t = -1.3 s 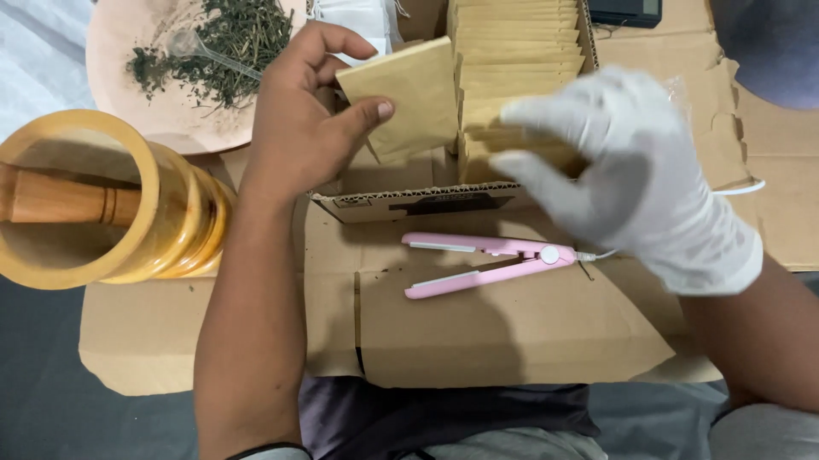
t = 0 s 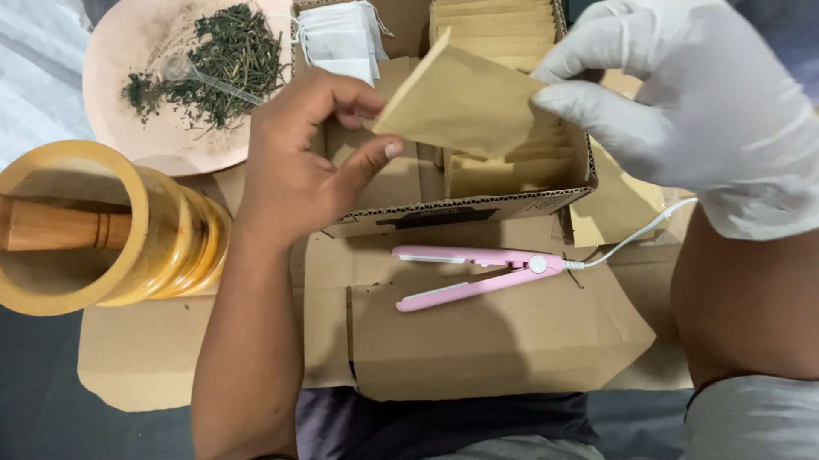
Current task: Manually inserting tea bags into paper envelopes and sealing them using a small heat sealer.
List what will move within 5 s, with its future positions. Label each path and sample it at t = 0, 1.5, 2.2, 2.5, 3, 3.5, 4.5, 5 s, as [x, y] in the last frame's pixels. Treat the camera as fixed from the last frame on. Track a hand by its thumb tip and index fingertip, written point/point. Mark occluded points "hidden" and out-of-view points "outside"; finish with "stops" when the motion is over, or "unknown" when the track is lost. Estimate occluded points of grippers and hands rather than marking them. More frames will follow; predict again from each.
brown paper envelope: [461, 102] [495, 164] [486, 162] [486, 163] [488, 163] [485, 166] hidden hidden
left hand: [399, 140]/[378, 110] [447, 213]/[457, 185] [446, 223]/[462, 162] [450, 229]/[460, 166] [449, 226]/[458, 158] [450, 230]/[460, 161] [429, 170]/[421, 132] [525, 209]/[529, 157]
right hand: [537, 95]/[539, 94] [542, 165]/[556, 180] [521, 156]/[535, 173] [526, 164]/[524, 172] [527, 168]/[521, 162] [511, 168]/[507, 152] [484, 153]/[468, 104] [582, 164]/[570, 113]

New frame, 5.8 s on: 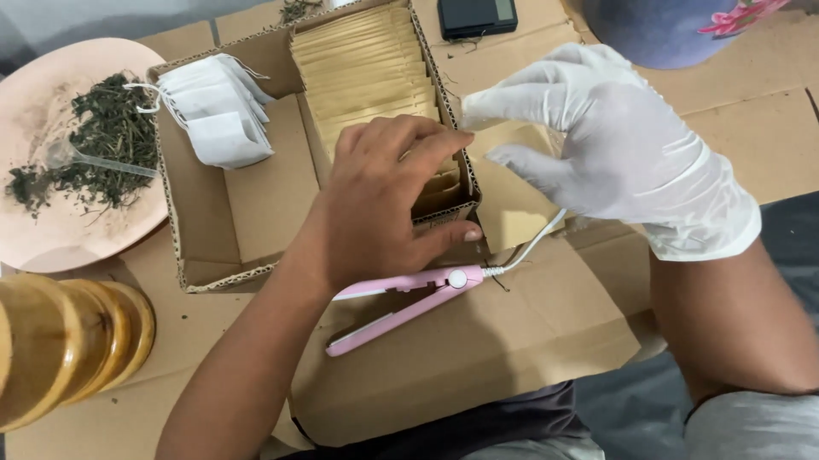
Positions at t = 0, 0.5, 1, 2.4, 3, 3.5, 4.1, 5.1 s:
pink mini heat sealer: [407, 298] [407, 298] [407, 298] [402, 300] [431, 327] [329, 120] [331, 150] [327, 153]
white drawstring tea bag: [225, 139] [225, 139] [217, 139] [276, 181] [302, 193] [290, 177] [281, 190] [274, 164]
left hand: [481, 233]/[467, 139] [240, 130]/[223, 116] [222, 149]/[188, 99] [262, 198]/[255, 196] [284, 201]/[280, 188] [267, 184]/[271, 174] [257, 187]/[227, 151] [249, 188]/[231, 145]
right hand: [499, 155]/[468, 111] [373, 154]/[339, 115] [233, 130]/[229, 113] [380, 315]/[388, 278] [415, 344]/[388, 306] [284, 165]/[292, 103] [292, 195]/[300, 124] [299, 196]/[288, 120]

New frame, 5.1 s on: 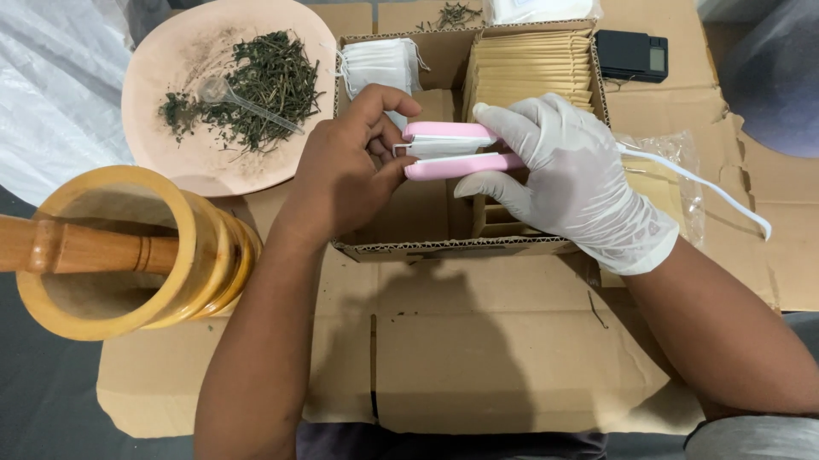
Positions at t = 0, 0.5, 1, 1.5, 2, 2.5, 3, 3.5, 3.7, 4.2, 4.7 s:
white drawstring tea bag: [442, 149] [439, 177] [443, 180] [441, 169] [442, 167] [439, 161] [444, 166] stops
left hand: [411, 166]/[416, 124] [416, 177]/[418, 128] [449, 193]/[430, 158] [437, 175]/[415, 149] [434, 172]/[416, 149] [435, 198]/[422, 180] [439, 184]/[439, 174] stops
right hand: [454, 185]/[478, 114] [454, 178]/[482, 124] [456, 174]/[485, 133] [461, 164]/[489, 98] [460, 167]/[517, 143] [466, 163]/[520, 138] [465, 164]/[515, 138] [463, 165]/[516, 140] stops

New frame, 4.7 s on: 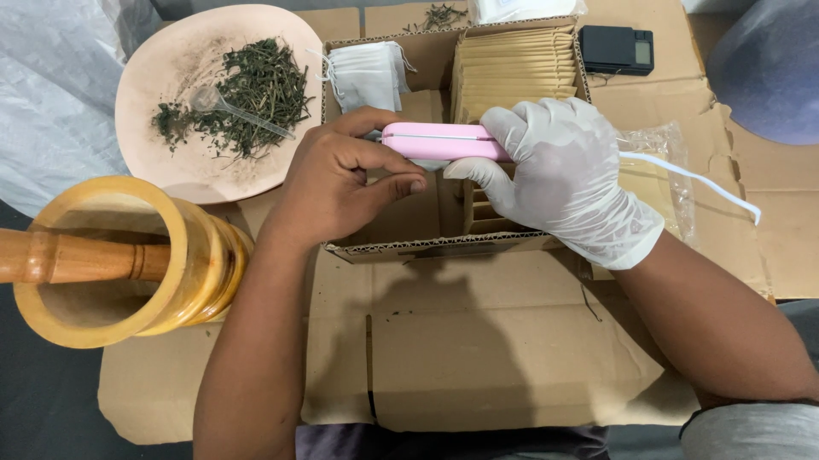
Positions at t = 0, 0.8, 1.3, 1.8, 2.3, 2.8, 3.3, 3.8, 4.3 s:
left hand: [425, 180]/[425, 170] [428, 184]/[424, 171] [427, 184]/[424, 171] [424, 183]/[426, 173] [424, 182]/[425, 174] [426, 183]/[425, 173] [426, 183]/[425, 174] [425, 181]/[426, 171] [423, 189]/[399, 177]

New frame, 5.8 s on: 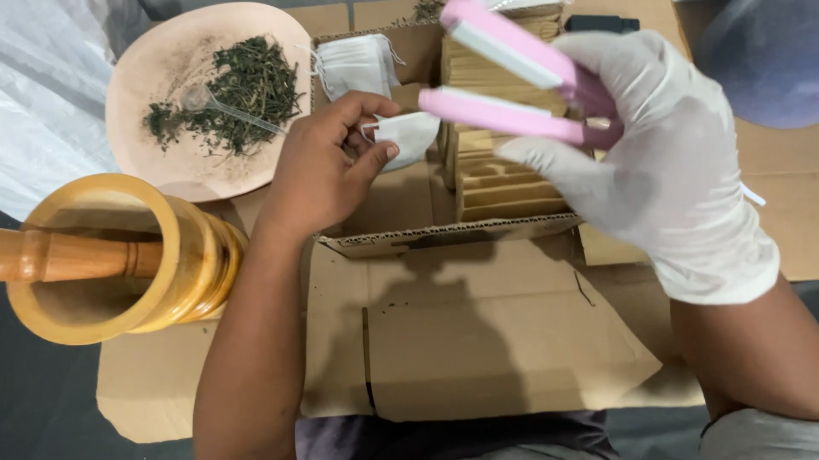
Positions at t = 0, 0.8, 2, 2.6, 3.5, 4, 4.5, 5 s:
pink mini heat sealer: [531, 92] [491, 297] [511, 303] stops
white drawstring tea bag: [407, 138] [410, 140] [491, 168] [403, 182] [347, 184] [362, 184] [348, 187] [348, 187]
left hand: [390, 150]/[395, 117] [387, 149]/[396, 128] [469, 177]/[455, 115] [369, 127]/[329, 67] [332, 96]/[305, 64] [331, 93]/[302, 61] [308, 81]/[279, 55] [339, 109]/[323, 89]
right hand: [507, 144]/[549, 57] [475, 338]/[499, 274] [522, 159]/[525, 98] [419, 156]/[407, 153] [353, 151]/[349, 131] [393, 132]/[391, 157] [345, 139]/[361, 145] [356, 127]/[354, 135]

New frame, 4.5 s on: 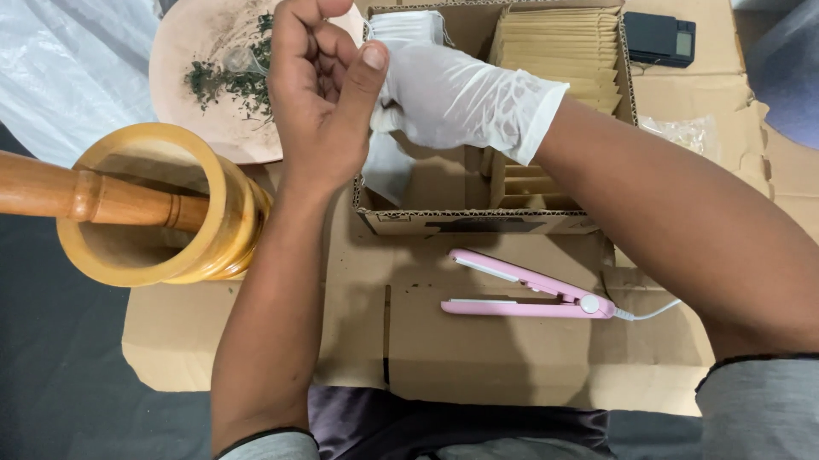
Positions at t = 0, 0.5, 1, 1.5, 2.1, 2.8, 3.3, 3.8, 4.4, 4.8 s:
brown paper envelope: hidden hidden hidden hidden [677, 164] [727, 202] [640, 106] [447, 86] [395, 138] [358, 112]
left hand: [374, 43]/[346, 14] [404, 74]/[386, 53] [505, 198]/[502, 134] [644, 278]/[664, 172] [665, 232]/[645, 238] [727, 181]/[705, 177] [629, 129]/[595, 36] [479, 139]/[387, 9] [406, 123]/[303, 6] [397, 132]/[290, 5]
right hand: [387, 112]/[403, 120] [405, 99]/[402, 107] [502, 166]/[483, 123] [670, 186]/[692, 123] [701, 211]/[677, 169] [769, 198]/[759, 157] [682, 80]/[688, 55] [448, 61]/[458, 68] [428, 60]/[419, 61] [412, 147]/[406, 140]

